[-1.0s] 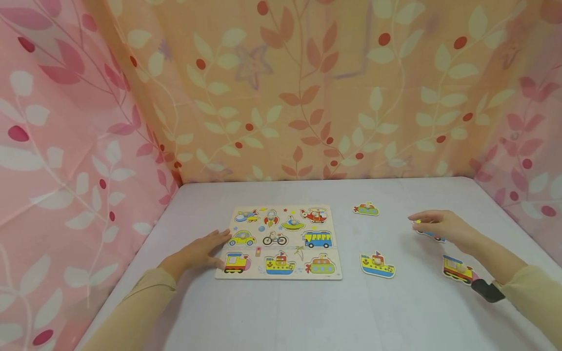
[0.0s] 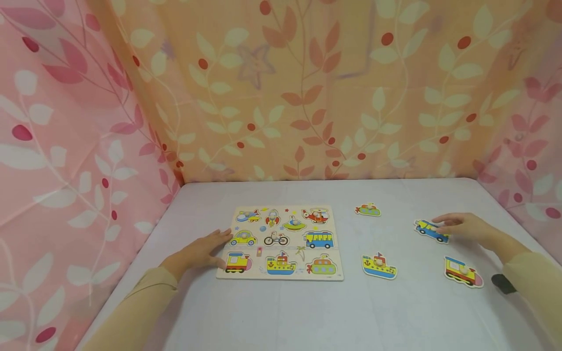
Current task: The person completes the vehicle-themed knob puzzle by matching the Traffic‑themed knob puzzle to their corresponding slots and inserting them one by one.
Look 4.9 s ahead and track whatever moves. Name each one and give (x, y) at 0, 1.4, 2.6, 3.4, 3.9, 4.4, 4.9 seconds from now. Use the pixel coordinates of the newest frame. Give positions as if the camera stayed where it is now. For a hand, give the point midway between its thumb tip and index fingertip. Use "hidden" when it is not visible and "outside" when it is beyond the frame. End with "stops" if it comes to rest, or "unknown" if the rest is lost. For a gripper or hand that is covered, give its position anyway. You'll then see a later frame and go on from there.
blue bus puzzle piece: (432, 231) (433, 223) (398, 230) (377, 228) (362, 231) (350, 234) (338, 236)
right hand: (436, 226) (433, 221) (397, 228) (375, 229) (360, 230) (346, 233) (336, 235)

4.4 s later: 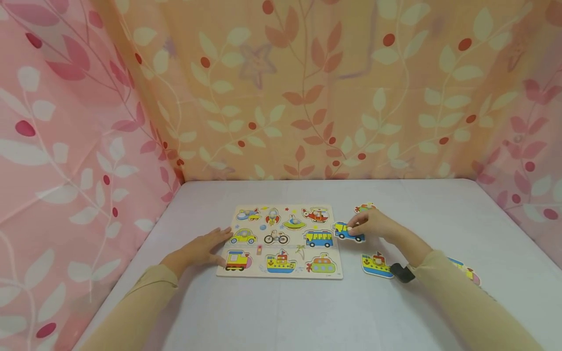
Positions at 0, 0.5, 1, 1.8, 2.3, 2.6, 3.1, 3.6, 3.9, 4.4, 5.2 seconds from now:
blue bus puzzle piece: (350, 233) (338, 235) (330, 239) (320, 239) stops
right hand: (346, 232) (336, 234) (327, 238) (317, 239) (316, 238) (325, 228) (352, 221) (375, 222) (393, 227) (425, 240) (462, 269)

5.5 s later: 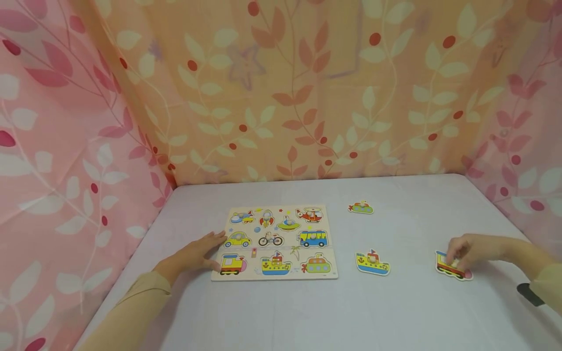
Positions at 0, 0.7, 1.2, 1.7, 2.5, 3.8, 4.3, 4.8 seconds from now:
red and yellow train puzzle piece: (453, 266) (453, 267) (427, 250) (394, 238) (364, 234) (323, 241) (312, 244) (299, 248)
right hand: (453, 269) (454, 268) (426, 251) (393, 239) (361, 236) (321, 243) (310, 246) (297, 250)

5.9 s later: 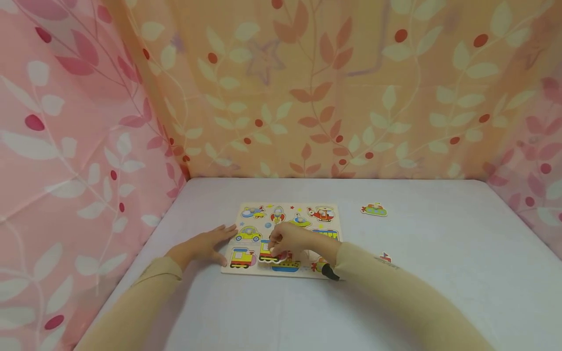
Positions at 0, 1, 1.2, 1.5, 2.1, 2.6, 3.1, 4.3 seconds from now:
red and yellow train puzzle piece: (273, 253) (244, 257) stops
right hand: (269, 254) (241, 260) (238, 260) (237, 260) (246, 249) (277, 230) (314, 222) (357, 231)

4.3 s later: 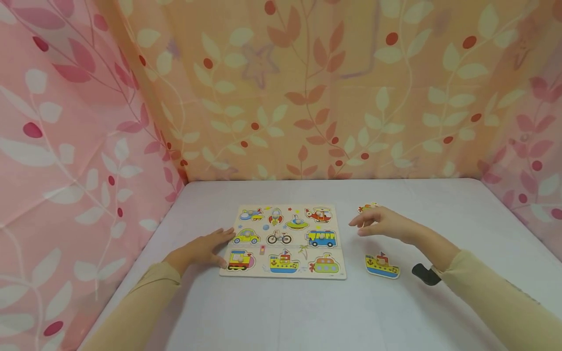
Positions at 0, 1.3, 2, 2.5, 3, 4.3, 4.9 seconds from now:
yellow and blue ship puzzle piece: (382, 266) (382, 267) (381, 267) (378, 266) (365, 258) (315, 257) (298, 261)
right hand: (353, 231) (382, 264) (380, 265) (377, 263) (362, 256) (312, 254) (295, 260)

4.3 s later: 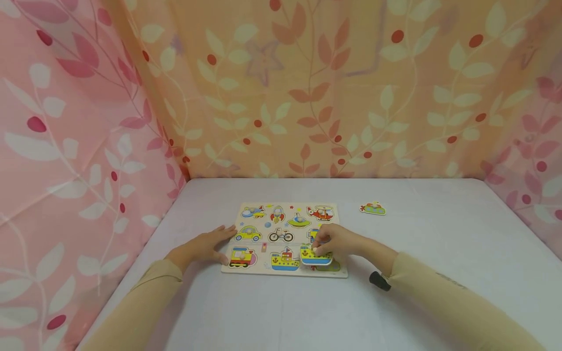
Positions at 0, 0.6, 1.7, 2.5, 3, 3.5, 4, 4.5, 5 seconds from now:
yellow and blue ship puzzle piece: (316, 255) (300, 260) (285, 261) stops
right hand: (314, 252) (297, 258) (281, 260) (306, 246) (335, 226) (359, 210) (374, 202) stops

